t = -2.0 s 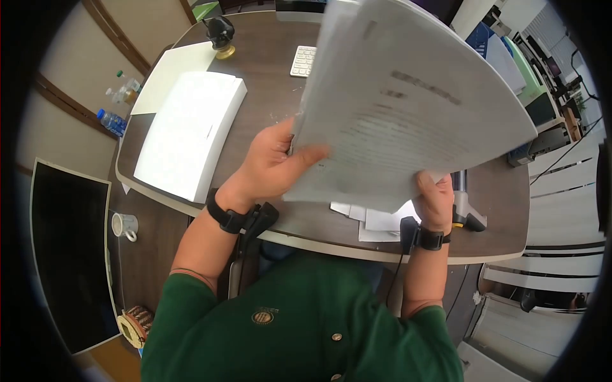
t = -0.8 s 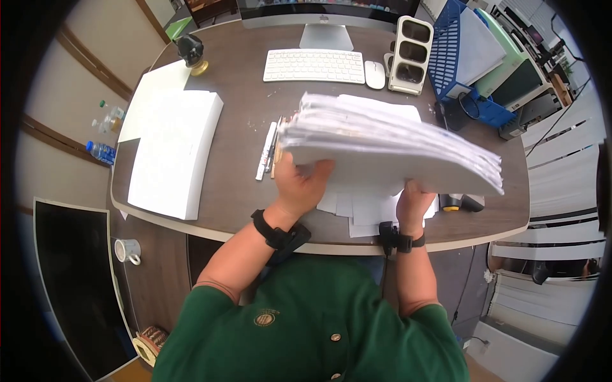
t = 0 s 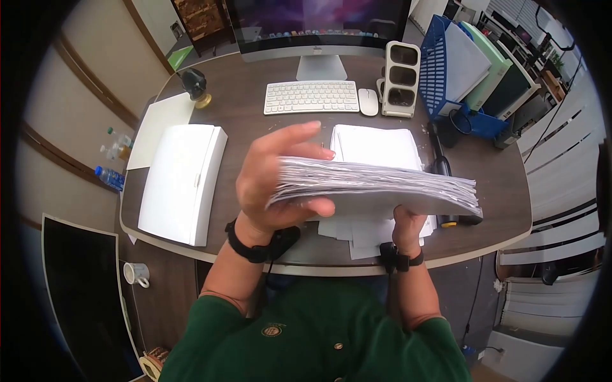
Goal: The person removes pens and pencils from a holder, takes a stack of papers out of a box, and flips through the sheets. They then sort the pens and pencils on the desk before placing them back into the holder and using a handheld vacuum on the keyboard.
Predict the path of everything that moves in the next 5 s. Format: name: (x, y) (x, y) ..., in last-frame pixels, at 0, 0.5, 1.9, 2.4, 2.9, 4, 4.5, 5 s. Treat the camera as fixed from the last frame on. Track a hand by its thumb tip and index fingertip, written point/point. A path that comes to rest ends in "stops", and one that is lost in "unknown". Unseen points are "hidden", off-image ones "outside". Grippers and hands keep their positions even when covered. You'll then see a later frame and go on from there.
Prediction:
thick stack of printed papers: (373, 191) (377, 193) (384, 193) (380, 196) (380, 198) (284, 157) (286, 198) (288, 202)
batch of papers with blank top sheet: (375, 155) (375, 155) (375, 155) (375, 155) (375, 155) (375, 155) (378, 185) (379, 185)
left hand: (337, 223)/(262, 155) (324, 245)/(348, 164) (367, 192)/(369, 176) (302, 211)/(329, 135) (319, 231)/(344, 165) (257, 180)/(243, 154) (263, 204)/(261, 194) (267, 205)/(264, 196)
right hand: (395, 209)/(399, 184) (397, 209)/(400, 186) (401, 202)/(404, 187) (400, 208)/(404, 187) (403, 205)/(400, 192) (394, 201)/(407, 175) (397, 200)/(425, 179) (401, 196)/(432, 177)

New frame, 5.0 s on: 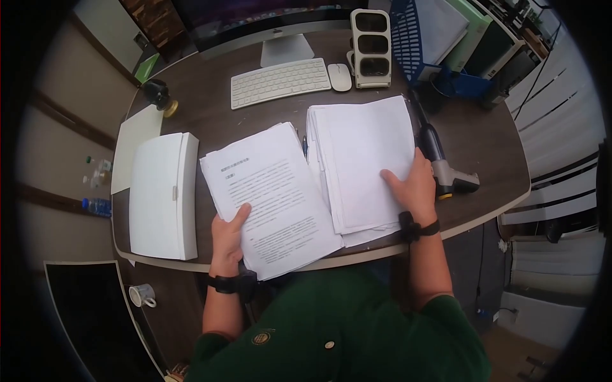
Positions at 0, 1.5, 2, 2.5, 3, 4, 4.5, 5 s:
thick stack of printed papers: (270, 199) (247, 216) (251, 216) (245, 219) (243, 220) (241, 220) (241, 222) (270, 203)
batch of papers with blank top sheet: (363, 164) (299, 183) (292, 185) (285, 189) (279, 191) (278, 192) (279, 197) (267, 202)
left hand: (248, 206)/(244, 196) (237, 207)/(240, 200) (240, 207)/(240, 201) (241, 207)/(239, 201) (240, 206)/(239, 200) (239, 206)/(239, 200) (235, 205)/(240, 202) (222, 205)/(238, 201)
right hand: (388, 173)/(419, 148) (355, 181)/(347, 161) (334, 177)/(336, 156) (330, 173)/(330, 165) (323, 173)/(323, 160) (320, 173)/(325, 154) (319, 176)/(324, 156) (307, 185)/(315, 163)

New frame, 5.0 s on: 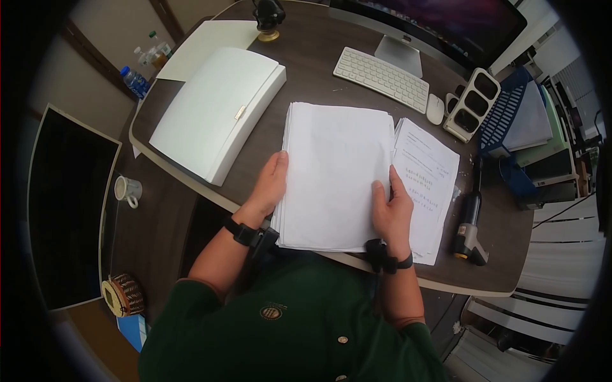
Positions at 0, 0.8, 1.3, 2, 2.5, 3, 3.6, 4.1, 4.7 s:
batch of papers with highlighted handwritten notes: (421, 187) (421, 187) (421, 187) (421, 187) (421, 187) (421, 187) (422, 190) (456, 183) (435, 191)
left hand: (283, 152)/(296, 157) (284, 153)/(295, 155) (295, 155)/(299, 158) (304, 166)/(298, 159) stops
right hand: (380, 183)/(392, 168) (376, 192)/(390, 171) (374, 192)/(389, 173) (381, 196)/(387, 180) (383, 199)/(386, 186) (405, 201)/(418, 189) (428, 212)/(446, 208) (469, 218)/(470, 210) (460, 215)/(460, 215)

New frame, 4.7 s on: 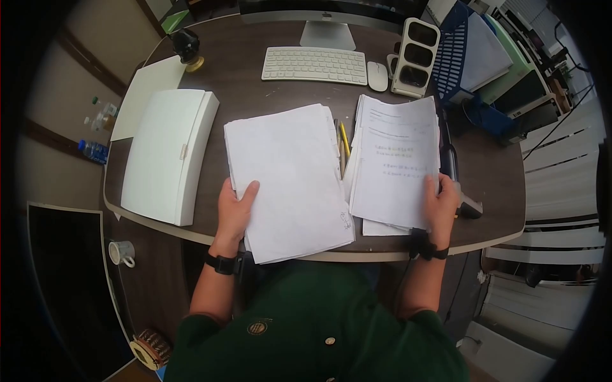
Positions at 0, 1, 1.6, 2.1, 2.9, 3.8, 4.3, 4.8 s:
thick stack of printed papers: (289, 183) (275, 189) (252, 195) (250, 194) (287, 184) stops
batch of papers with blank top sheet: (289, 183) (275, 189) hidden hidden hidden hidden hidden hidden
batch of papers with highlighted handwritten notes: (395, 162) (350, 152) (307, 186) (301, 183) (286, 184) stops
left hand: (256, 182)/(250, 175) (256, 183)/(251, 176) (255, 183)/(249, 174) (253, 184)/(247, 175) (235, 175)/(249, 176) (232, 176)/(246, 174) (245, 177)/(250, 177) (245, 177)/(250, 177)
right hand: (433, 176)/(435, 176) (401, 179)/(396, 170) (357, 187)/(361, 180) (352, 184)/(356, 178) (334, 184)/(340, 178) (332, 191)/(336, 195) stops

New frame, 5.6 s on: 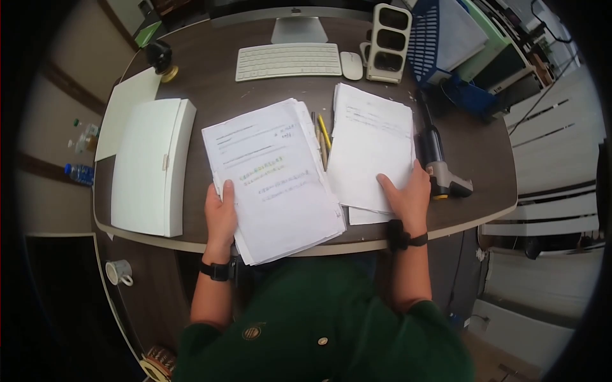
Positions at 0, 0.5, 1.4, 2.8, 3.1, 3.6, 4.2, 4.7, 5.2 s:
thick stack of printed papers: (274, 181) (275, 181) (237, 194) (269, 181) (275, 180) (276, 179) (272, 181) (273, 177) (268, 181)
batch of papers with highlighted handwritten notes: (274, 180) (275, 179) (232, 173) hidden hidden hidden hidden hidden hidden
batch of papers with a few lines of blue handwriting: (371, 149) (369, 149) (291, 165) (269, 180) (275, 180) (276, 179) (274, 180) hidden hidden
sheet with floor plan diagram: hidden hidden (385, 158) (385, 158) (385, 158) (387, 157) (351, 119) (260, 176) (264, 180)
left hand: (227, 181)/(232, 177) (228, 182)/(231, 177) (229, 181)/(233, 180) (217, 181)/(214, 165) (221, 181)/(215, 164) (221, 182)/(214, 164) (218, 181)/(209, 165) (219, 182)/(218, 170) (218, 182)/(222, 172)
right hand: (384, 179)/(417, 162) (386, 169)/(403, 155) (332, 188)/(333, 168) (317, 193)/(321, 166) (352, 194)/(369, 164) (359, 212)/(367, 192) (350, 207)/(353, 203) (268, 248)/(265, 242) (264, 254)/(259, 246)

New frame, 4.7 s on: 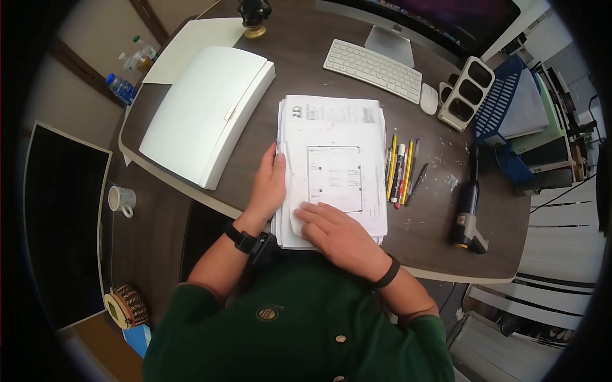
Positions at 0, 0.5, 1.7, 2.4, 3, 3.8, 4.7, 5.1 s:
thick stack of printed papers: (332, 172) (331, 174) (388, 243) (368, 255) (352, 255) (382, 216) (375, 250) (380, 245)
left hand: (280, 155)/(279, 143) (278, 155)/(282, 147) (309, 208)/(328, 183) (322, 221)/(322, 204) (322, 190)/(323, 178) (330, 208)/(339, 196) (325, 217)/(327, 202) (341, 219)/(348, 206)
right hand: (312, 237)/(311, 230) (304, 241)/(302, 232) (420, 213)/(423, 198) (419, 248)/(420, 235) (405, 238)/(415, 233) (436, 217)/(433, 195) (436, 250)/(445, 221) (443, 253)/(443, 242)

